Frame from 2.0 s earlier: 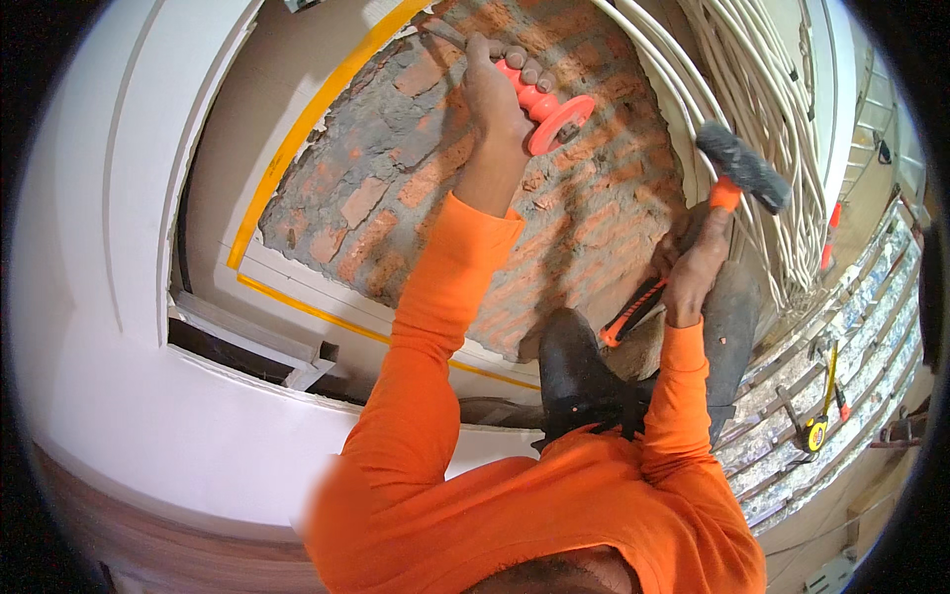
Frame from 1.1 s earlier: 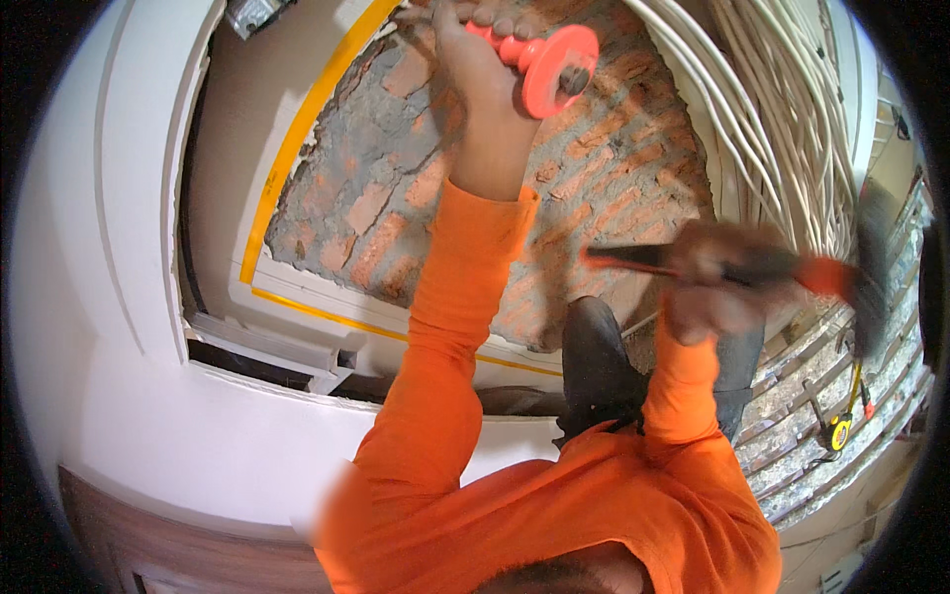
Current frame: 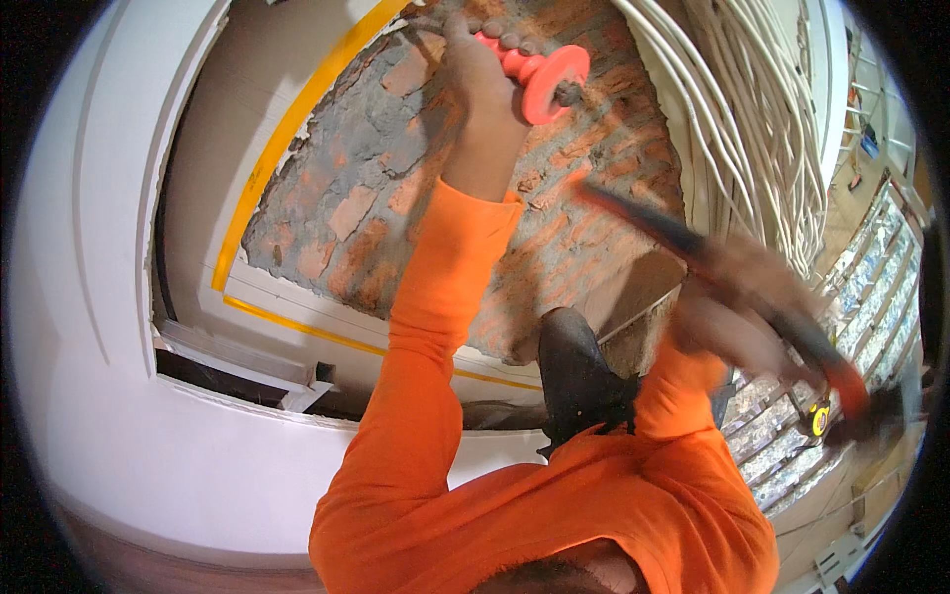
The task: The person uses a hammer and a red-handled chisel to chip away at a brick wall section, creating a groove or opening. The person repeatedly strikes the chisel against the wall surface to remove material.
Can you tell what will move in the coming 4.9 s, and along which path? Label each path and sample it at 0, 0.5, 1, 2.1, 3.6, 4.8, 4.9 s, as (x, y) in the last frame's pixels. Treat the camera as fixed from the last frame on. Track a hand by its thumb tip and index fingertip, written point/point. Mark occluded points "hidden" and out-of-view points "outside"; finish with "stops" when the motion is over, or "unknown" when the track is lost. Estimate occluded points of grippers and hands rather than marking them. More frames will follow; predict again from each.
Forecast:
red-handled chisel: (520, 67) (529, 78) (511, 61) (547, 163) (598, 316) (495, 115) (491, 111)
hammer with orange and black handle: (794, 330) (843, 331) (601, 172) (714, 231) (707, 297) (716, 283) (720, 281)
left hand: (463, 13)/(483, 34) (468, 15)/(493, 41) outside/(486, 14) (533, 100)/(535, 127) (593, 284)/(600, 293) (488, 81)/(489, 78) (479, 79)/(481, 75)
right hand: (772, 316)/(737, 283) (874, 412)/(843, 343) (603, 197)/(595, 187) (715, 222)/(683, 241) (700, 283)/(695, 299) (711, 263)/(708, 283) (715, 262)/(709, 282)

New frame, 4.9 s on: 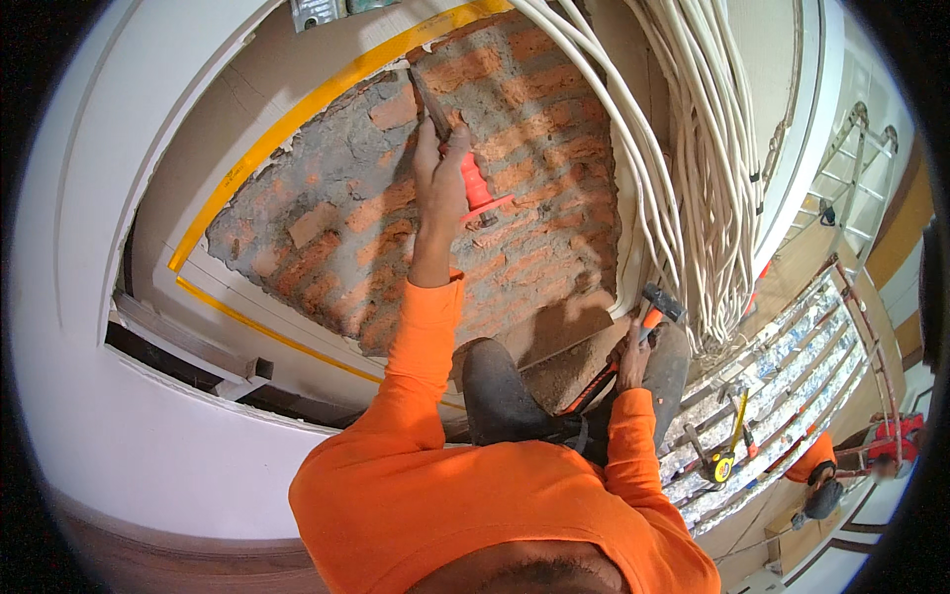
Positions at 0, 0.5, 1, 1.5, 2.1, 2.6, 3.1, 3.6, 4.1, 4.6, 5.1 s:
red-handled chisel: (465, 163) (468, 148) (509, 95) (538, 55) (536, 47) (503, 91) (546, 59) (513, 89) (542, 78) (540, 49) (554, 79)
hammer with orange and black handle: (638, 340) (684, 345) (765, 349) (636, 187) (628, 198) (704, 324) (660, 255) (643, 248) (714, 352) (692, 343) (682, 295)
left hand: (464, 132)/(466, 125) (433, 109)/(464, 119) (462, 58)/(492, 71) (476, 38)/(500, 43) (474, 31)/(491, 40) (438, 59)/(460, 55) (466, 35)/(483, 32) (452, 54)/(474, 57) (489, 45)/(509, 46) (482, 37)/(509, 37) (502, 47)/(530, 54)
right hand: (637, 323)/(628, 339) (703, 350)/(662, 346) (804, 389)/(754, 315) (653, 146)/(637, 177) (630, 143)/(624, 191) (816, 373)/(741, 306) (677, 221)/(659, 236) (654, 213)/(641, 233) (788, 448)/(757, 325) (764, 474)/(742, 326) (723, 292)/(679, 270)

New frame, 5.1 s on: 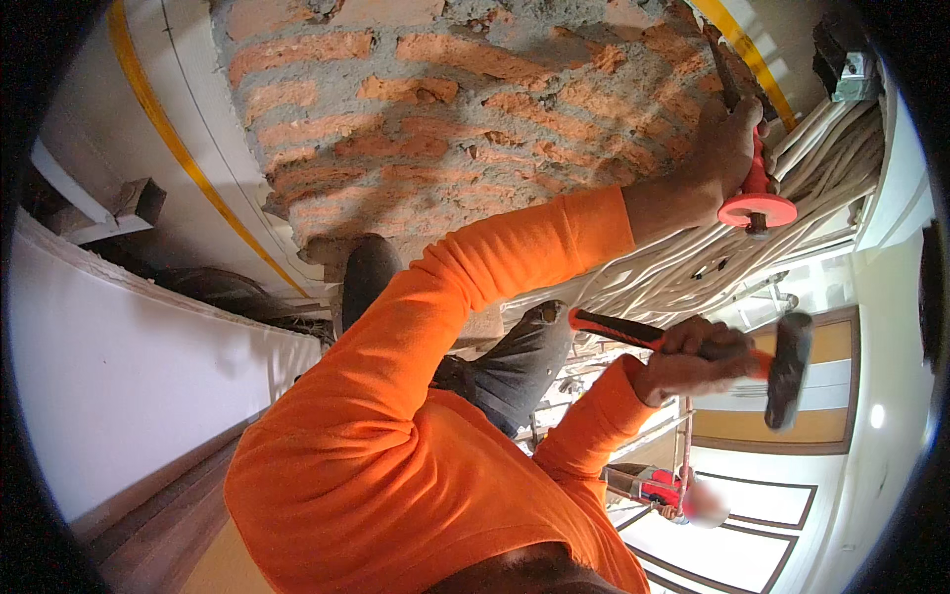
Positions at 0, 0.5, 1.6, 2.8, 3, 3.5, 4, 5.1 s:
red-handled chisel: (751, 160) (766, 155) (754, 167) (712, 158) (690, 155) (654, 155) (623, 168) (644, 166)
hammer with orange and black handle: (720, 353) (724, 306) (712, 343) (692, 352) (674, 300) (641, 297) (647, 362) (616, 314)
left hand: (752, 107)/(754, 128) (756, 84)/(765, 115) (759, 116)/(758, 131) (729, 108)/(725, 129) (710, 106)/(702, 126) (676, 112)/(668, 132) (649, 123)/(643, 136) (672, 128)/(663, 137)
right hand: (756, 374)/(719, 333) (744, 296)/(724, 288) (741, 353)/(713, 316) (700, 371)/(680, 326) (687, 285)/(661, 280) (647, 291)/(627, 275) (657, 366)/(633, 320) (626, 308)/(603, 298)

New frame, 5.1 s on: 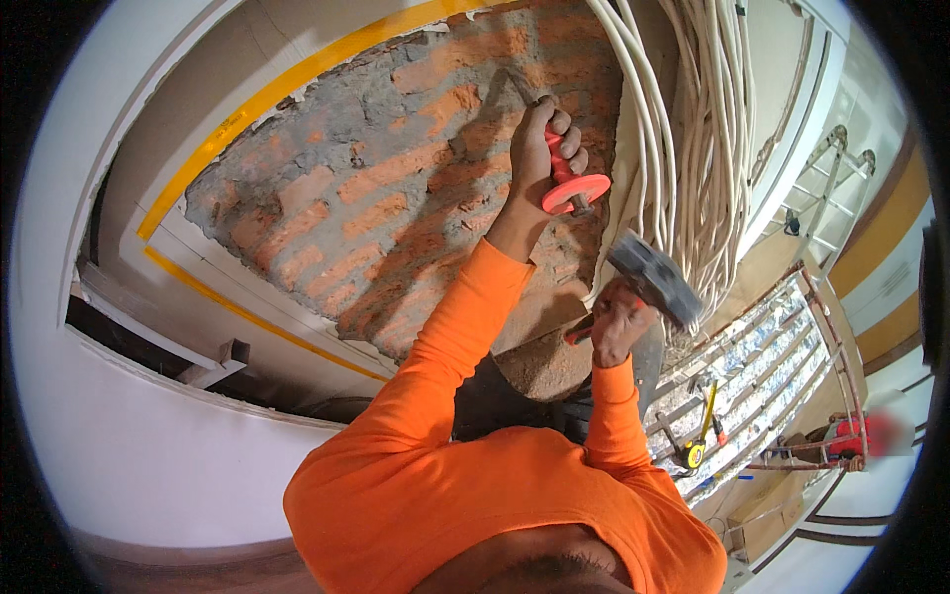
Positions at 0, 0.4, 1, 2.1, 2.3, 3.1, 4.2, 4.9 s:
red-handled chisel: (557, 153) (549, 152) (507, 141) (490, 133) (486, 136) (462, 167) (530, 192) (465, 197)
hammer with orange and black handle: (631, 297) (633, 268) (579, 266) (557, 251) (571, 310) (568, 307) (583, 324) (620, 330)
left hand: (550, 103)/(552, 116) (532, 90)/(540, 111) (498, 87)/(501, 112) (489, 78)/(487, 100) (485, 79)/(485, 100) (493, 111)/(485, 118) (541, 145)/(551, 160) (464, 138)/(479, 153)
right hand: (630, 286)/(617, 288) (618, 252)/(614, 258) (553, 275)/(570, 250) (535, 261)/(540, 242) (532, 271)/(540, 253) (538, 288)/(548, 275) (570, 319)/(565, 303) (628, 316)/(607, 334)

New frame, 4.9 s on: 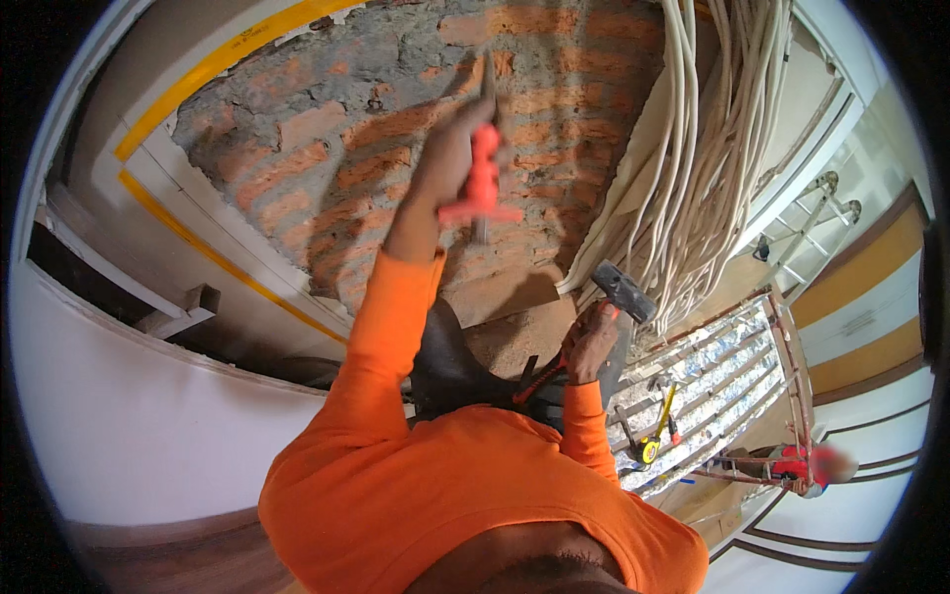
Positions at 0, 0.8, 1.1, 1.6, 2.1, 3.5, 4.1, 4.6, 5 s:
red-handled chisel: (484, 160) (477, 392) (485, 384) (425, 344) (420, 351) (378, 518) (388, 448) (359, 429) (415, 497)
hammer with orange and black handle: (603, 318) (595, 380) (593, 387) (602, 440) (602, 460) outside (606, 570) (603, 535) (594, 542)
left hand: (496, 101)/(506, 119) (521, 383)/(519, 380) (508, 376)/(513, 360) (442, 323)/(443, 309) (439, 339)/(443, 330) (454, 577)/(433, 578) (459, 476)/(438, 488) (415, 433)/(387, 455) (419, 535)/(387, 524)
right hand: (613, 306)/(588, 321) (627, 353)/(617, 356) (629, 368)/(626, 378) (606, 428)/(606, 428) (616, 442)/(614, 444) (567, 582)/(566, 592) (610, 554)/(610, 564) (606, 519)/(607, 528) (598, 524)/(598, 534)

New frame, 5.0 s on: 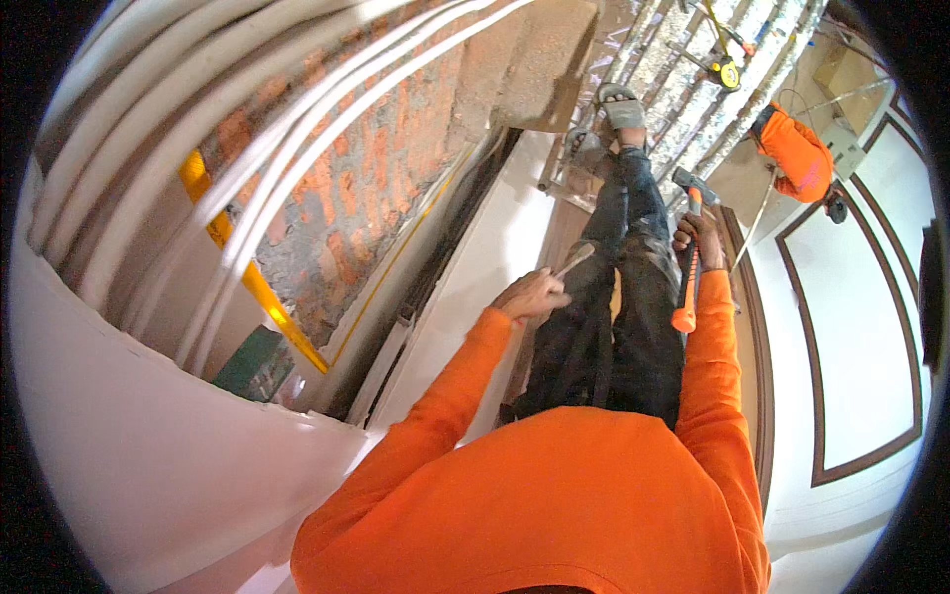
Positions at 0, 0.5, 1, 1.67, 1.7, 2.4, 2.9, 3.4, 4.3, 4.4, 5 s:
red-handled chisel: (555, 279) (519, 281) (607, 310) (624, 294) (617, 298) (569, 304) (575, 307) (585, 322) (581, 314) (585, 314) (588, 312)
hammer with orange and black handle: (692, 230) (711, 232) (695, 181) (625, 210) (617, 210) (570, 260) (577, 253) (584, 265) (579, 251) (582, 251) (600, 245)
left hand: (568, 304)/(555, 303) (549, 290)/(535, 289) (627, 327)/(611, 327) (632, 245)/(640, 255) (626, 250)/(635, 260) (582, 287)/(585, 299) (579, 277)/(581, 291) (588, 289)/(591, 299) (590, 281)/(587, 290) (593, 287)/(592, 297) (607, 279)/(604, 286)
right hand: (690, 211)/(692, 223) (714, 214)/(714, 219) (688, 162)/(693, 171) (614, 213)/(620, 210) (611, 213)/(618, 210) (704, 233)/(707, 229) (737, 178)/(743, 174) (686, 211)/(685, 204) (706, 180)/(714, 177) (726, 176)/(727, 174) (733, 205)/(729, 206)

